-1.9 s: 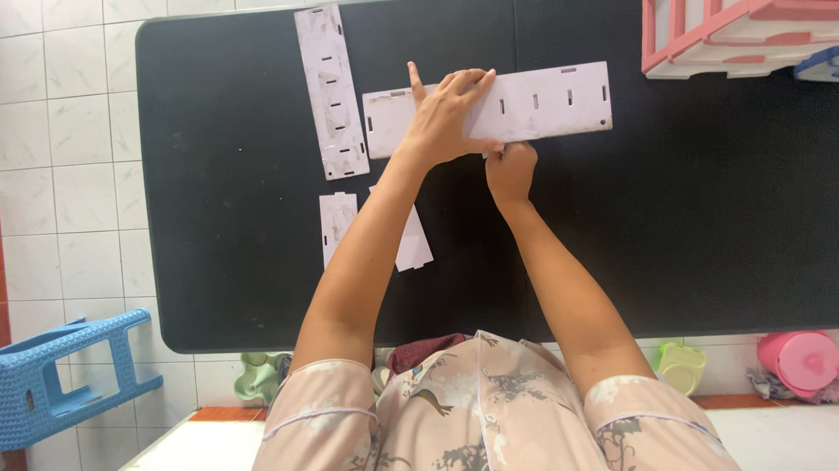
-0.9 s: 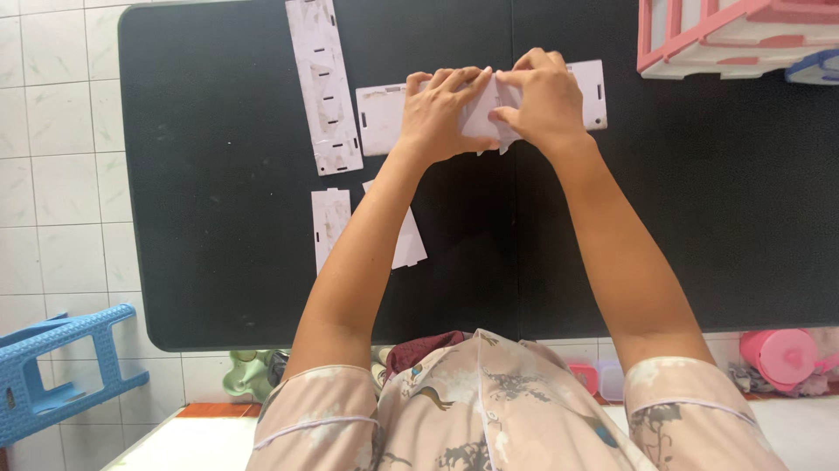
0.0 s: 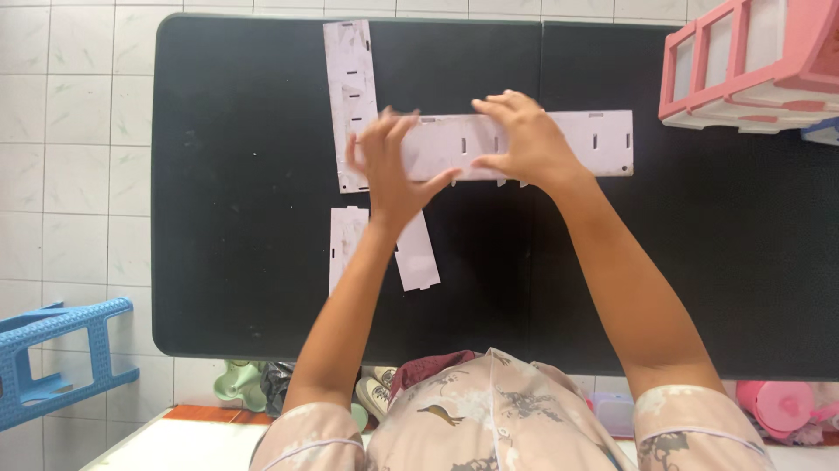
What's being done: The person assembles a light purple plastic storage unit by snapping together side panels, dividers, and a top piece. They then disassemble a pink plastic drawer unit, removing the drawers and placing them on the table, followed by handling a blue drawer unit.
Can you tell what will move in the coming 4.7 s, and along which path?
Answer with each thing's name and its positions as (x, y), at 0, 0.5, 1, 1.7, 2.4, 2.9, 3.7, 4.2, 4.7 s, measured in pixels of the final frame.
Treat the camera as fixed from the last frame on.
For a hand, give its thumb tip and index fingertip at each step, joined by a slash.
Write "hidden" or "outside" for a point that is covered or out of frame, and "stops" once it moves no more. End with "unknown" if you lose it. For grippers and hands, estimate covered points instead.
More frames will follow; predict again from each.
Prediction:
left hand: (460, 173)/(413, 122) (444, 193)/(410, 187) (455, 151)/(448, 145) (450, 157)/(447, 158) (416, 112)/(421, 108) (417, 115)/(418, 117) (469, 131)/(455, 117) (479, 144)/(456, 121) (477, 145)/(453, 122)
right hand: (474, 165)/(479, 99) (459, 176)/(463, 105) (474, 194)/(460, 108) (471, 195)/(457, 113) (429, 184)/(427, 111) (422, 200)/(427, 114) (516, 148)/(533, 111) (510, 143)/(508, 111) (478, 189)/(498, 111)

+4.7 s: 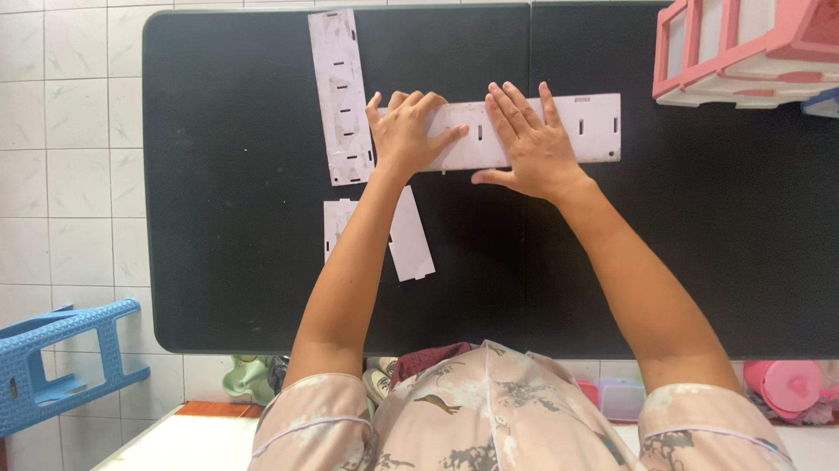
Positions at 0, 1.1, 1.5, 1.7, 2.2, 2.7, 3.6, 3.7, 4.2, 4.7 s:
light purple storage unit frame with dividers: (496, 133) (494, 130) (489, 135) (485, 153) (488, 159) stops
small light purple tabbed panel: (408, 234) (408, 234) (408, 234) (408, 234) (408, 234) (402, 227) (344, 151) (351, 155) (358, 158) (365, 149)
left hand: (471, 133)/(446, 110) (392, 136)/(393, 125) (394, 137)/(392, 133) (402, 157)/(397, 154) (410, 185)/(401, 165) (395, 249)/(400, 178) (352, 184)/(346, 189) (372, 186)/(364, 187) (397, 188)/(378, 180) (401, 193)/(381, 167)
right hand: (473, 178)/(490, 97) (562, 140)/(565, 127) (582, 130)/(579, 128) (574, 155)/(571, 155) (569, 166)/(576, 157) (565, 151)/(567, 131) (445, 160)/(437, 149) (435, 161)/(432, 151) (444, 151)/(441, 136) (445, 154)/(462, 129)

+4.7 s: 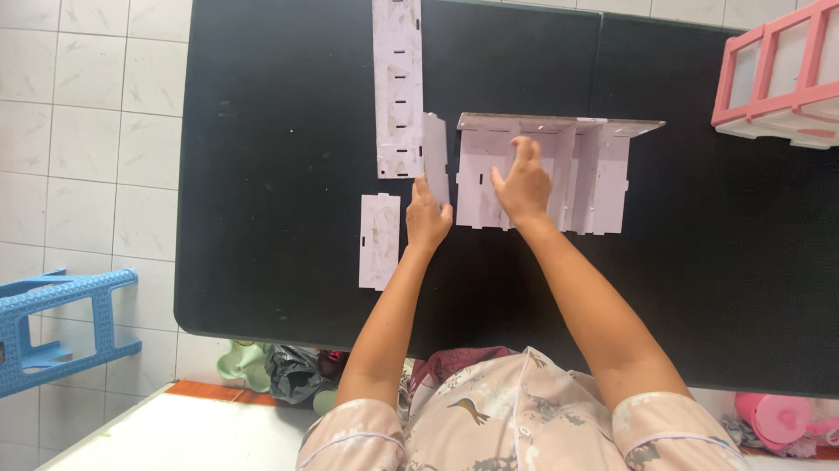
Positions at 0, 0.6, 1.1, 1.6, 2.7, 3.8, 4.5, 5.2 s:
light purple storage unit frame with dividers: (547, 173) (544, 162) (541, 164) (539, 163) (540, 166) (539, 172) (542, 176) (532, 129)
small light purple tabbed panel: (437, 161) (451, 154) (447, 155) (450, 162) (453, 166) (450, 175) (453, 172) (488, 118)
left hand: (442, 203)/(426, 174) (442, 204)/(435, 180) (438, 202)/(433, 177) (446, 208)/(442, 170) (467, 207)/(439, 166) (468, 237)/(442, 179) (485, 205)/(452, 177) (464, 147)/(459, 108)
right hand: (495, 170)/(517, 146) (489, 133)/(487, 98) (483, 124)/(473, 110) (484, 119)/(476, 116) (491, 141)/(475, 111) (496, 139)/(493, 120) (498, 184)/(506, 184) (522, 139)/(518, 129)

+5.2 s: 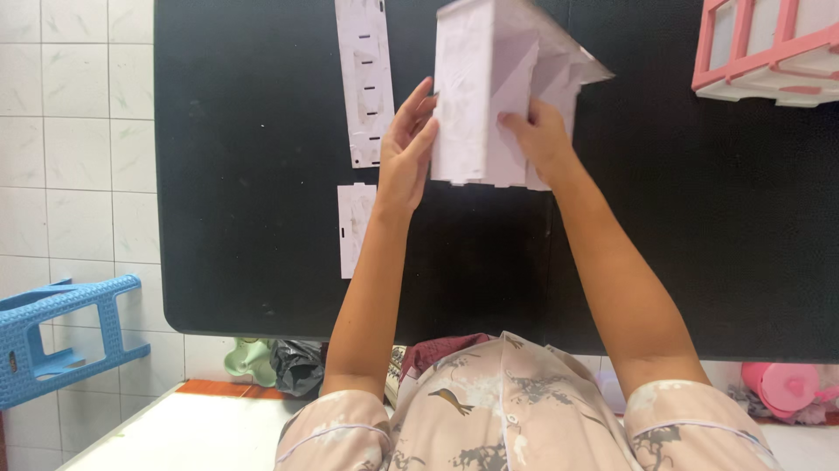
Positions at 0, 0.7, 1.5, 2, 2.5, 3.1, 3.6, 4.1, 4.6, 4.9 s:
light purple storage unit frame with dividers: (505, 102) (643, 115) (650, 122) (612, 116) (565, 132) (421, 106) (501, 132) (504, 130) (498, 146) (498, 146)
small light purple tabbed panel: (461, 94) (670, 96) (662, 100) (638, 91) (584, 104) (336, 99) (413, 126) (417, 126) (410, 144) (410, 144)
left hand: (436, 126)/(430, 86) (597, 110)/(580, 87) (574, 96)/(565, 47) (576, 91)/(575, 46) (484, 75)/(487, 39) (351, 123)/(322, 96) (421, 159)/(401, 128) (409, 161)/(400, 133) (378, 216)/(319, 190) (341, 194)/(318, 187)
right hand: (501, 115)/(498, 104) (616, 76)/(624, 44) (580, 71)/(603, 29) outside outside (495, 164)/(501, 153) (564, 184)/(567, 172) (563, 182)/(570, 164) (561, 173)/(579, 153) (576, 164)/(592, 143)

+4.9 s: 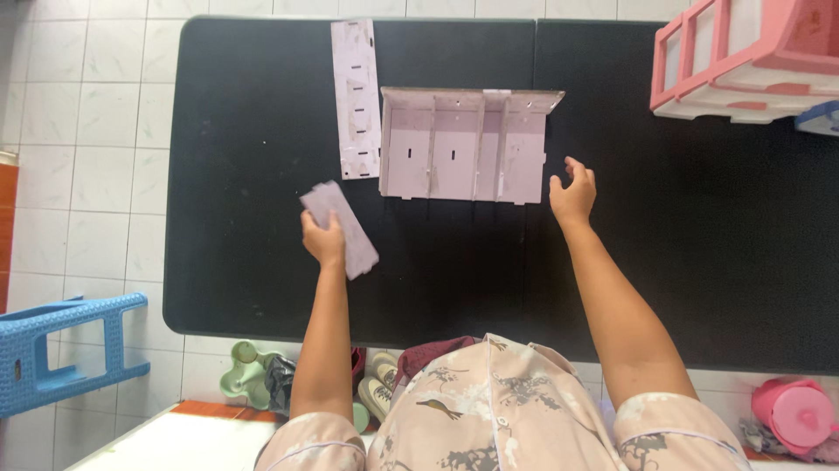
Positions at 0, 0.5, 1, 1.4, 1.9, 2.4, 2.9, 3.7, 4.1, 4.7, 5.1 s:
light purple storage unit frame with dividers: (465, 147) (465, 147) (465, 147) (465, 147) (465, 147) (465, 147) (465, 147) (493, 126) (495, 109) (490, 143) (492, 149)
small light purple tabbed panel: (341, 229) (466, 156) (573, 151) (567, 168) (571, 163) (559, 162) (578, 154) (620, 100) (599, 61) (584, 76) (536, 122)
left hand: (334, 208)/(312, 201) (435, 132)/(428, 121) (498, 137)/(496, 120) (482, 153)/(481, 133) (499, 161)/(479, 135) (515, 193)/(524, 157) (503, 153)/(515, 125) (445, 92)/(452, 80) (433, 101)/(428, 81) (439, 87)/(440, 52) (439, 87)/(441, 51)
right hand: (554, 176)/(567, 156) (500, 153)/(491, 141) (563, 159)/(565, 150) (557, 173)/(564, 165) (558, 170)/(565, 167) (542, 176)/(548, 171) (572, 166)/(554, 160) (608, 120)/(600, 106) (589, 72)/(583, 47) (587, 69)/(578, 14) (529, 120)/(485, 90)

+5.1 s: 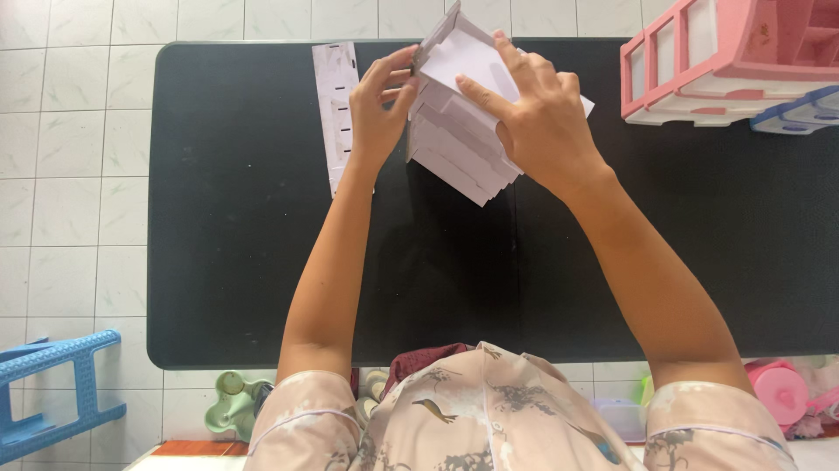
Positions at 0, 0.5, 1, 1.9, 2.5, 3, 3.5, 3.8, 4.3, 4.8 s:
light purple storage unit frame with dividers: (465, 131) (468, 131) (463, 131) (467, 135) (476, 134) (480, 139) (484, 148) (489, 148) (496, 150) (509, 145)
small light purple tabbed panel: (502, 92) (501, 91) (495, 91) (494, 97) (489, 102) (492, 111) (494, 122) (500, 124) (505, 107) (518, 106)
left hand: (414, 81)/(413, 46) (415, 78)/(423, 35) (413, 79)/(422, 34) (413, 88)/(425, 39) (450, 130)/(494, 41) (477, 163)/(488, 77) (495, 180)/(484, 96) (508, 177)/(483, 99) (506, 108)/(470, 85) (484, 99)/(477, 78)
right hand: (502, 107)/(457, 79) (497, 117)/(464, 88) (492, 112)/(461, 83) (484, 119)/(454, 94) (485, 151)/(511, 63) (491, 158)/(499, 74) (525, 167)/(508, 90) (534, 164)/(506, 87) (519, 71)/(536, 52) (501, 90)/(519, 59)

